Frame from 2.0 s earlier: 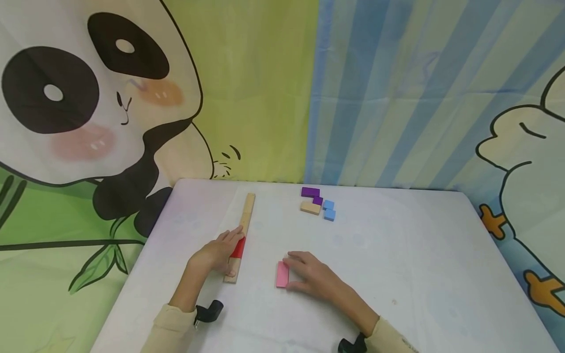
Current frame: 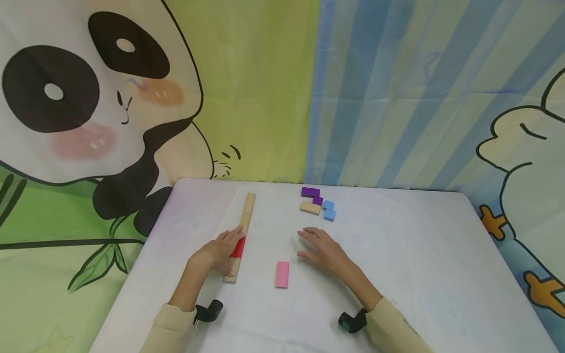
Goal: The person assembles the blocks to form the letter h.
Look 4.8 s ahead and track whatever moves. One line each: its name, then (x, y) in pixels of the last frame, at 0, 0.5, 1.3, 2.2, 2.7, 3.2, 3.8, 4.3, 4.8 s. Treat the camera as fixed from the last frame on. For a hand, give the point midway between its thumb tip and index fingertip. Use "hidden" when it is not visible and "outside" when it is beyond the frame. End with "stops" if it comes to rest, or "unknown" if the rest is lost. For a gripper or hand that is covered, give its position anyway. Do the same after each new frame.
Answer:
natural wood rectangular block: (310, 208) (310, 208) (309, 209) (311, 209) (313, 212) (285, 240) (283, 249) stops
right hand: (296, 244) (301, 219) (298, 212) (308, 209) (310, 211) (283, 244) (282, 255) stops

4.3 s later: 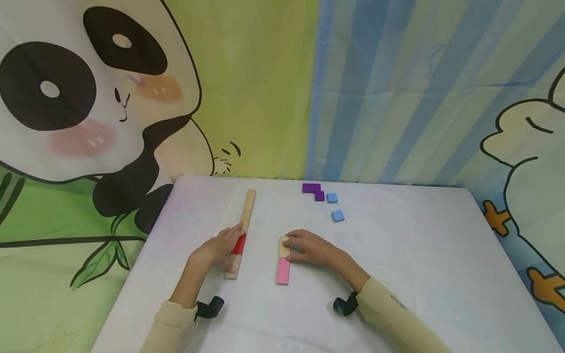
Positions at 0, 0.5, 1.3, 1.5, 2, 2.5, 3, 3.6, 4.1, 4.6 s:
right hand: (283, 254) (283, 255) (280, 255) (280, 255) (279, 253) (278, 256) (283, 240) (304, 194) stops

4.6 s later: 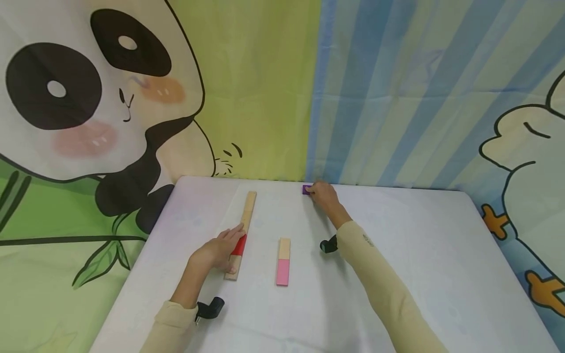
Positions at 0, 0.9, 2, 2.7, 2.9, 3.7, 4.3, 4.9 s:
purple rectangular block: (311, 189) (277, 211) (259, 220) stops
right hand: (306, 191) (273, 213) (255, 222) (260, 217) (281, 215) (336, 222) stops

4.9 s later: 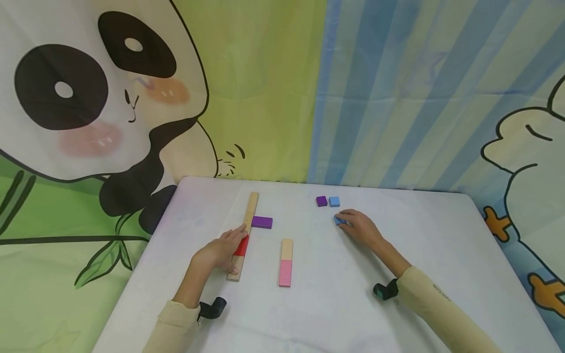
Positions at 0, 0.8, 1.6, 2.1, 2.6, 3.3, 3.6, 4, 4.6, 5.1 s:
blue square block: (340, 220) (308, 219) (279, 224) stops
purple square block: (321, 201) (321, 201) (321, 201) (321, 201) (320, 201) (299, 217) (295, 220) (293, 222) (288, 224) (287, 225)
right hand: (336, 222) (304, 220) (274, 226) (274, 222) (314, 202) (295, 219) (290, 223) (288, 225) (281, 227) (284, 221)

